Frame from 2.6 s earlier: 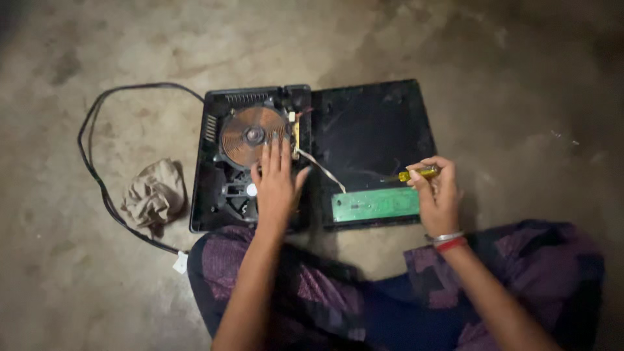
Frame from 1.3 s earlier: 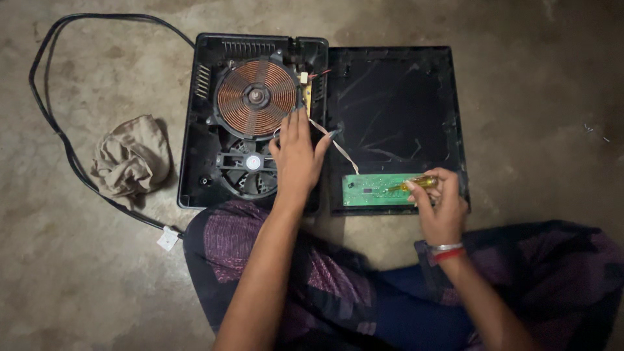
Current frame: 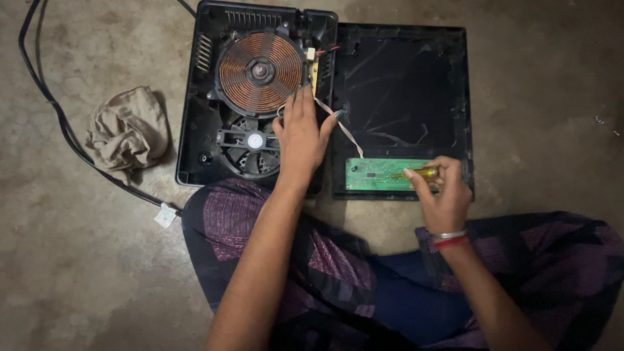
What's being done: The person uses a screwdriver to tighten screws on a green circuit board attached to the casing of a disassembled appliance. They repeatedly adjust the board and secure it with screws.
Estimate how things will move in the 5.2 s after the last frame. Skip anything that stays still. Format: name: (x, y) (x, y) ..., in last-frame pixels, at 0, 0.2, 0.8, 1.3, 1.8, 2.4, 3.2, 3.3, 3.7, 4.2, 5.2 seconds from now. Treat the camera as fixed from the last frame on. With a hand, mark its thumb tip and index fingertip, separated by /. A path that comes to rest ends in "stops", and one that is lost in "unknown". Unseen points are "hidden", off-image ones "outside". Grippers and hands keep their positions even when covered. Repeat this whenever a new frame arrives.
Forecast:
yellow-handled screwdriver: (414, 174) (415, 172) (407, 174) (402, 180) (397, 181) (395, 180) (397, 178) (397, 178) (399, 178) (412, 183) (402, 183)
left hand: (335, 116)/(305, 85) (336, 116)/(305, 86) (336, 118)/(305, 89) (340, 119)/(308, 88) (337, 117)/(303, 87) (338, 114)/(302, 87) (338, 114)/(303, 87) (338, 113)/(303, 87) (339, 116)/(304, 91) (338, 118)/(306, 92) (342, 122)/(313, 97)
right hand: (413, 170)/(430, 164) (412, 169)/(428, 162) (408, 170)/(412, 181) (408, 174)/(409, 181) (410, 185)/(406, 185) (398, 180)/(405, 180) (402, 188)/(407, 190) (404, 190)/(407, 191) (401, 179)/(412, 177) (406, 179)/(408, 186) (400, 182)/(406, 182)

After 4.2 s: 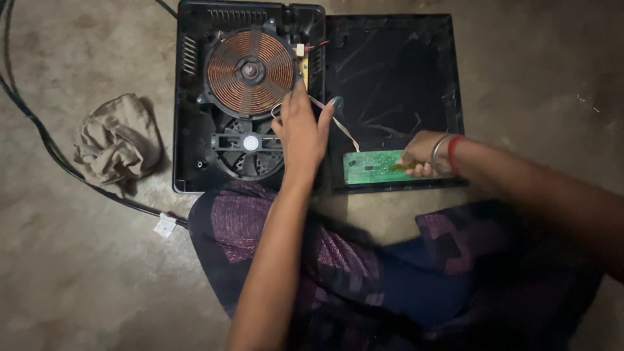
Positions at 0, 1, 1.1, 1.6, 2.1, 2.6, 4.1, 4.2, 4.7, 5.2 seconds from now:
right hand: (399, 162)/(401, 168) (395, 165)/(401, 164) (398, 160)/(402, 160) (398, 167)/(399, 169) (406, 167)/(402, 165) (410, 171)/(405, 165) (406, 168)/(401, 168) (408, 170)/(402, 163) (405, 173)/(401, 165) (402, 172)/(402, 171)

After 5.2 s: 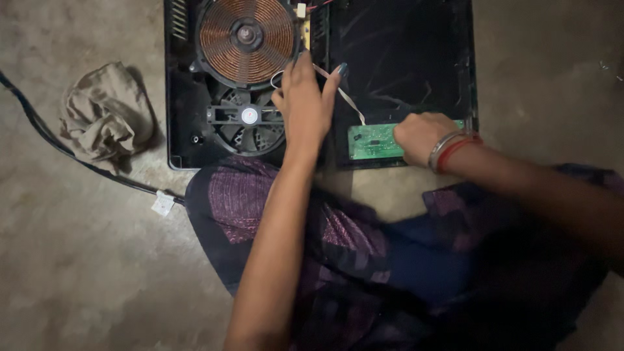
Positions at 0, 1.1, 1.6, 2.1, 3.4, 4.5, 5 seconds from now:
yellow-handled screwdriver: hidden (445, 146) (408, 147) (371, 139) (382, 127) hidden hidden
left hand: (338, 74)/(305, 52) (378, 162)/(367, 139) (391, 164)/(395, 145) (359, 143)/(367, 130) (362, 132)/(380, 121) (375, 129)/(375, 132) (369, 123)/(369, 124)
right hand: (414, 147)/(414, 147) (454, 142)/(444, 139) (446, 134)/(427, 139) (461, 123)/(439, 128) (448, 125)/(433, 126) (444, 115)/(440, 113) (445, 119)/(438, 113)

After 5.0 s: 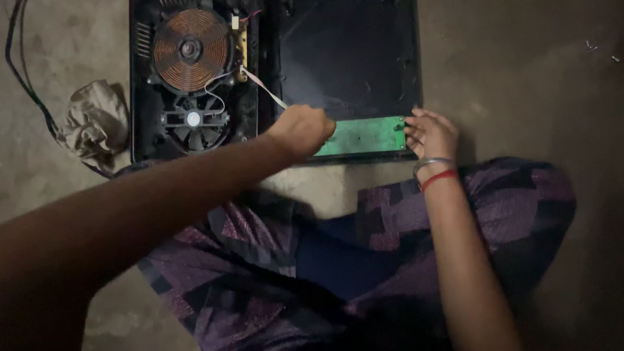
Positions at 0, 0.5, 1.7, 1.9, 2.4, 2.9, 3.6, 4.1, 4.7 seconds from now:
left hand: (316, 134)/(318, 135) (300, 147)/(303, 140) (317, 133)/(313, 131) (314, 145)/(312, 137) (301, 142)/(311, 140) (306, 141)/(313, 141) stops

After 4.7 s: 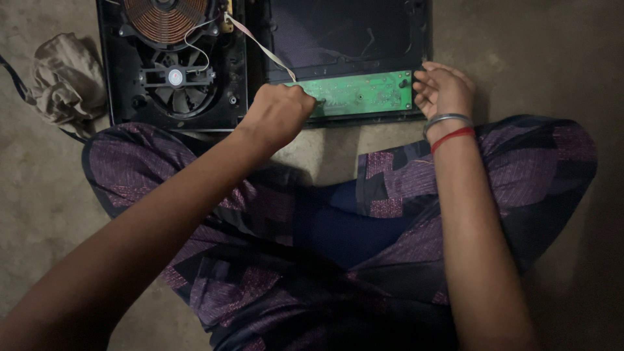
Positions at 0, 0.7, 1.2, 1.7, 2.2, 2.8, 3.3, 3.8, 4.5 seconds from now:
yellow-handled screwdriver: (316, 101) (318, 100) hidden hidden hidden (314, 107) (337, 145) (401, 77) (345, 78)
left hand: (298, 108)/(302, 108) (297, 105)/(300, 109) (319, 110)/(318, 105) (327, 89)/(327, 87) (323, 100)/(318, 91) (313, 114)/(308, 123) (332, 126)/(346, 131) (330, 125)/(300, 93) (303, 109)/(308, 80)
right hand: (434, 72)/(429, 65) (437, 64)/(431, 65) (438, 68)/(433, 67) (440, 64)/(430, 67) (441, 63)/(433, 63) (438, 72)/(435, 66) (339, 134)/(322, 114) (381, 81)/(386, 77) (337, 80)/(349, 65)

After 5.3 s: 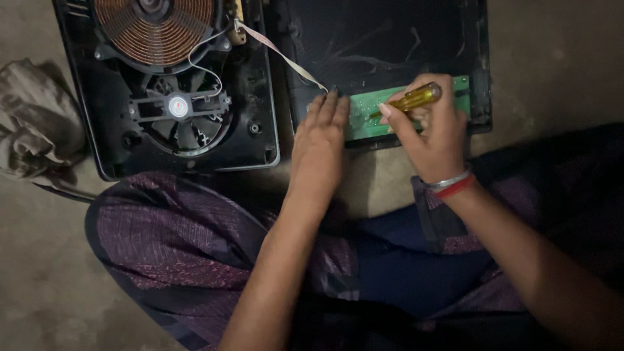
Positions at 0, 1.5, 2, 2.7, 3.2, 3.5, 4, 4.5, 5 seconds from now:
yellow-handled screwdriver: (404, 103) (391, 105) (389, 105) (406, 103) (439, 101) (408, 105) (403, 106) stops
left hand: (332, 135)/(343, 96) (395, 109)/(406, 90) (394, 117)/(400, 93) (346, 113)/(341, 83) (357, 128)/(310, 92) (339, 139)/(303, 126) stops
right hand: (388, 104)/(408, 89) (375, 108)/(386, 99) (387, 110)/(391, 103) (382, 109)/(387, 102) (425, 93)/(432, 86) (395, 104)/(407, 85) (388, 105)/(399, 90) (386, 101)/(405, 98) (382, 100)/(406, 102)

